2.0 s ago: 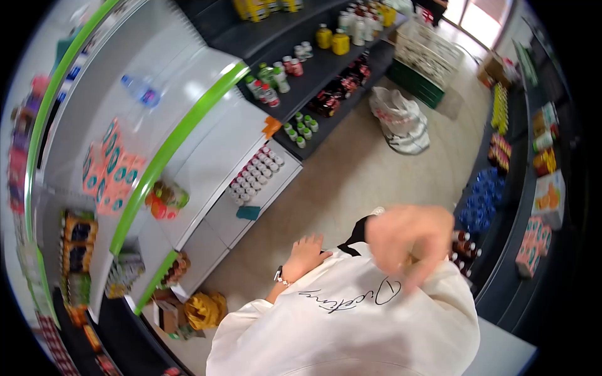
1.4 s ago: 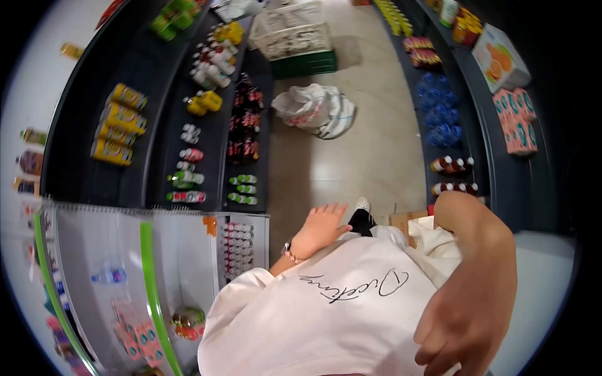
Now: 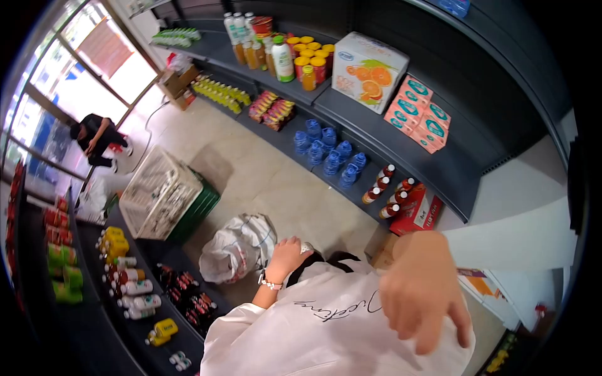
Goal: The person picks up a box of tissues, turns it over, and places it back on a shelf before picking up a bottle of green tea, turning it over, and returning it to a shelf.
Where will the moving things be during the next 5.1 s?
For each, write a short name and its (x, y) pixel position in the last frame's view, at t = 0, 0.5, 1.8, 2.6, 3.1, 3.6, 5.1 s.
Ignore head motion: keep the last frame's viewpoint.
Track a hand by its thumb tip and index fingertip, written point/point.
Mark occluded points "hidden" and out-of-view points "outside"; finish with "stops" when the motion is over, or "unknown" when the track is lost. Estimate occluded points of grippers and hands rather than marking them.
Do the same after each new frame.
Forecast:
pink and teal tissue pack: (406, 110) (406, 110) (396, 108) (369, 156) (389, 179) (412, 324) outside
left hand: (308, 252)/(296, 238) (343, 213)/(339, 195) (391, 104)/(385, 102) (360, 131)/(359, 133) (383, 150)/(384, 149) (415, 308)/(429, 305) outside
right hand: (457, 335)/(413, 337) (397, 160)/(393, 169) (415, 114)/(412, 119) (377, 160)/(374, 169) (388, 193)/(392, 204) (397, 341)/(396, 341) outside

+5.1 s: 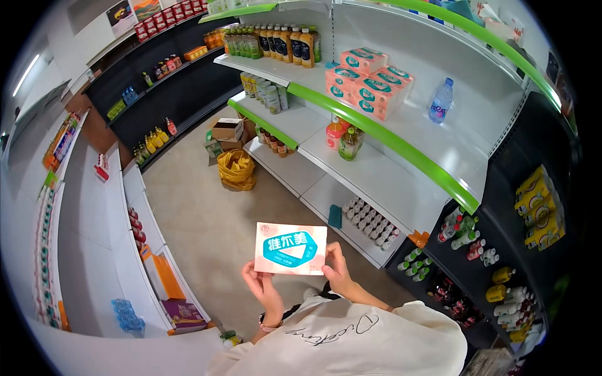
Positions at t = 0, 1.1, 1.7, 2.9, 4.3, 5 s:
pink and teal tissue pack: (291, 249) (300, 134) (318, 90) (349, 65) stops
left hand: (266, 268)/(255, 259) (275, 124)/(270, 116) (290, 73)/(289, 69) (321, 104)/(324, 104) (331, 323)/(313, 329) outside
right hand: (319, 266)/(324, 253) (307, 136)/(320, 127) (304, 80)/(329, 79) (332, 105)/(341, 102) (311, 334)/(325, 322) outside

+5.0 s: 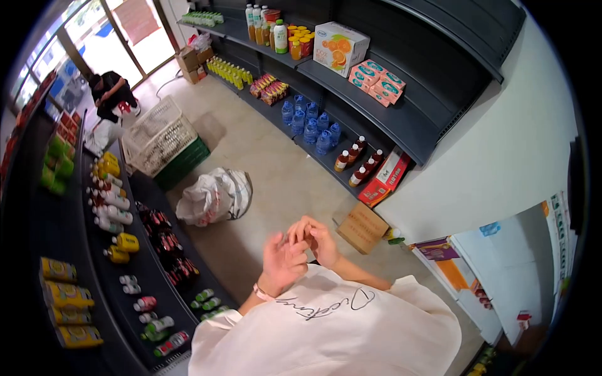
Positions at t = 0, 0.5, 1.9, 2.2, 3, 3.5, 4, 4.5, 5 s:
pink and teal tissue pack: (386, 91) (386, 91) (386, 91) (378, 84) (378, 111) (362, 142) (334, 219) (314, 282) (338, 370)
left hand: (281, 232)/(296, 236) (288, 181)/(293, 186) (356, 59)/(368, 63) (365, 66)/(367, 72) (372, 79)/(375, 84) (384, 108)/(385, 121) (353, 182)/(358, 200) (329, 259)/(344, 278) (376, 366)/(375, 374)
right hand: (312, 229)/(303, 238) (319, 178)/(310, 189) (376, 67)/(368, 65) (391, 75)/(393, 80) (383, 94)/(391, 107) (370, 127)/(378, 140) (322, 191)/(322, 226) (301, 269)/(299, 289) outside

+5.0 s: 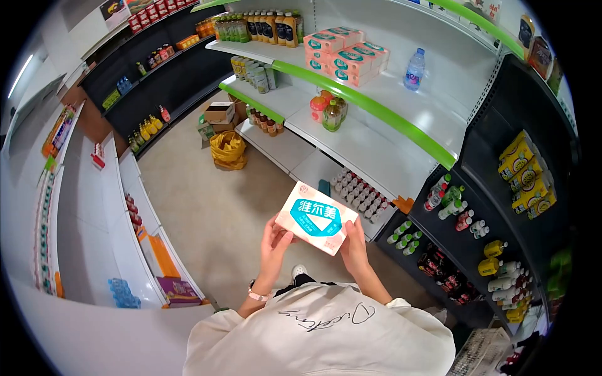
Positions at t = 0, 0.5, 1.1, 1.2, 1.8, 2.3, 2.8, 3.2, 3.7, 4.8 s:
pink and teal tissue pack: (316, 218) (309, 155) (337, 75) (343, 66) (365, 41) (367, 37) (367, 38) (367, 38) (367, 38) hidden
left hand: (288, 231)/(285, 216) (284, 163)/(282, 155) (314, 73)/(315, 70) (319, 65)/(320, 60) (334, 39)/(343, 28) (312, 23)/(314, 24) (315, 19)/(322, 25) (314, 19)/(322, 22) (315, 49)/(324, 50) (299, 324)/(311, 339)
right hand: (347, 220)/(343, 208) (335, 158)/(336, 152) (353, 76)/(363, 74) (357, 65)/(367, 63) (370, 32)/(382, 39) (358, 35)/(377, 31) (361, 34)/(377, 33) (319, 34)/(328, 27) outside (172, 284)/(187, 285)

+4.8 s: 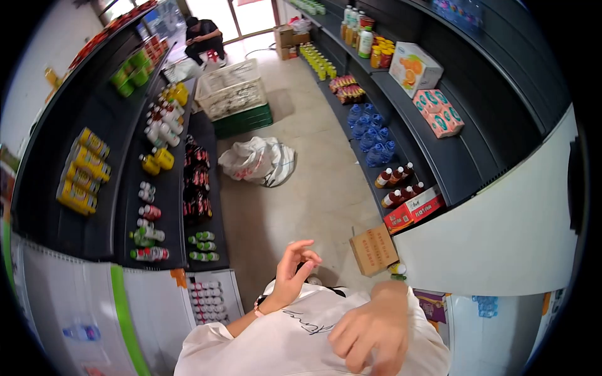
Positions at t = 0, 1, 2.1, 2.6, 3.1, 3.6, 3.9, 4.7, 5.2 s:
pink and teal tissue pack: (426, 106) (426, 106) (426, 106) (410, 102) (396, 63) (352, 100) (328, 155) (200, 333) (151, 338)
left hand: (313, 263)/(312, 242) (329, 114)/(338, 112) (410, 91)/(409, 87) (405, 96)/(401, 95) (390, 50)/(380, 41) (359, 96)/(328, 89) (351, 175)/(308, 172) (226, 369)/outside (165, 368)/outside
right hand: outside (328, 67)/(310, 70) (416, 103)/(419, 105) (415, 94)/(423, 98) (409, 64)/(416, 62) (382, 96)/(375, 81) (363, 146)/(343, 125) (214, 320)/(180, 305) (158, 337)/(135, 316)

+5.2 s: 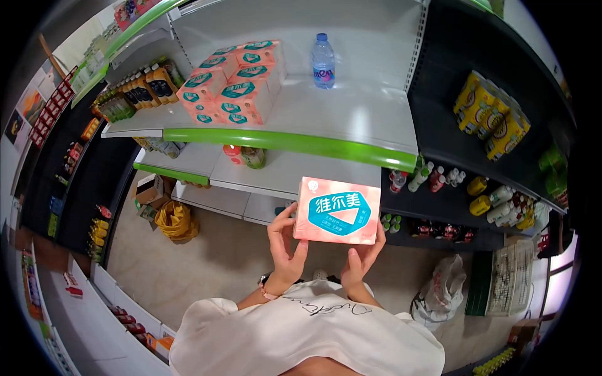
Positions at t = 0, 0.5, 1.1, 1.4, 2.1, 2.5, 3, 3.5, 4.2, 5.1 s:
pink and teal tissue pack: (338, 211) (257, 117) (238, 63) (244, 57) (248, 56) (248, 56) hidden hidden hidden hidden
left hand: (305, 235)/(292, 216) (218, 133)/(208, 120) (214, 90)/(214, 81) (218, 95)/(219, 86) (283, 139)/(292, 129) (342, 241)/(350, 246) (382, 365)/(393, 372) outside outside outside
right hand: (351, 250)/(378, 217) (268, 137)/(290, 109) (232, 68)/(240, 57) (238, 59)/(246, 49) (319, 135)/(324, 130) (360, 284)/(360, 279) outside/(382, 375) outside outside outside

